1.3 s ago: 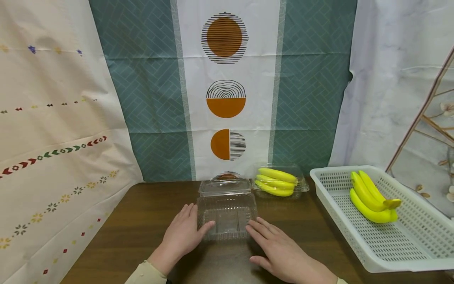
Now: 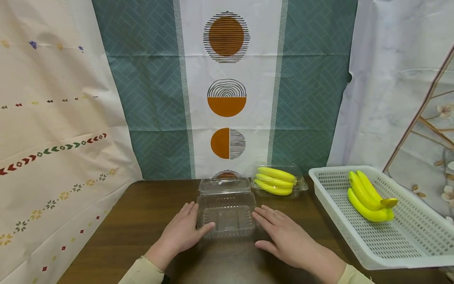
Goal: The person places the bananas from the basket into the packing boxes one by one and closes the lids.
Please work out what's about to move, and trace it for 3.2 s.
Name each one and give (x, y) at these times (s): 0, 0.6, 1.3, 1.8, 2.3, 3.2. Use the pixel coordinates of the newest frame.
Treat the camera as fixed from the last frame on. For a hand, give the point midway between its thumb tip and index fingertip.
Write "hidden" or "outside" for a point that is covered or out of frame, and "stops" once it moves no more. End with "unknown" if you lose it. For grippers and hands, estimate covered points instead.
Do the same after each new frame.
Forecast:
right hand: (253, 228) (270, 206) (291, 190) (305, 184) (315, 180) (341, 173)

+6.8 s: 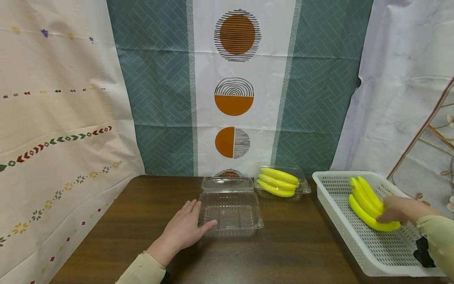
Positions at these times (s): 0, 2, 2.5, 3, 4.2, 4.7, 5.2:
bunch of yellow bananas: hidden hidden hidden (352, 201) (351, 201) (354, 190) (348, 178)

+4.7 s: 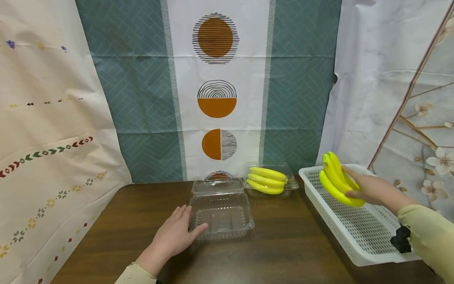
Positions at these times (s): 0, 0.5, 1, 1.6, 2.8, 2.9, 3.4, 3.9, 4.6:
bunch of yellow bananas: (338, 181) (331, 170) (310, 165) (287, 165) (246, 178) (243, 179) (229, 190) (223, 197) (219, 202)
right hand: (344, 181) (339, 172) (316, 168) (292, 168) (250, 180) (248, 181) (235, 192) (229, 198) (227, 204)

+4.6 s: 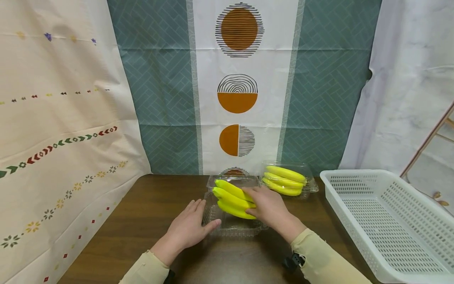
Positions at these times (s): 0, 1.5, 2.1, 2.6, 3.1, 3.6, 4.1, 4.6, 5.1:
bunch of yellow bananas: (233, 200) (231, 204) (230, 204) (231, 206) (233, 206) (232, 209) (233, 210) (231, 210) (229, 213)
right hand: (242, 202) (241, 199) (241, 200) (242, 202) (246, 199) (251, 198) (252, 195) stops

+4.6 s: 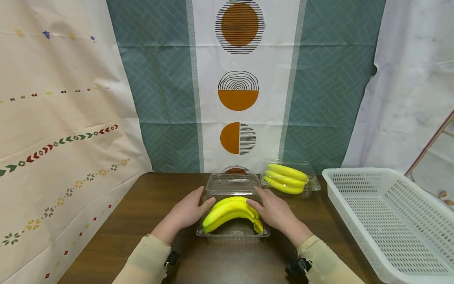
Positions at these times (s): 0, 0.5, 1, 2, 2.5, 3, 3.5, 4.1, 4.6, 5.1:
right hand: (249, 195) (250, 193) (249, 193) (250, 189) (251, 187) (252, 186) (253, 183) (254, 181) (255, 178) (256, 177)

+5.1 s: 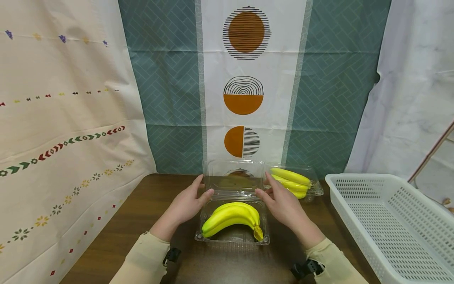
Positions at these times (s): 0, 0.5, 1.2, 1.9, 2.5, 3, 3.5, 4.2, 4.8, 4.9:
bunch of yellow bananas: (233, 215) (233, 215) (233, 215) (233, 215) (233, 215) (234, 212) (234, 207) stops
left hand: (204, 184) (205, 184) (204, 187) (204, 193) (204, 197) (204, 202) (204, 202) (204, 204) stops
right hand: (260, 180) (260, 180) (261, 183) (262, 189) (263, 195) (262, 198) (261, 198) (261, 200) (260, 203) (260, 204)

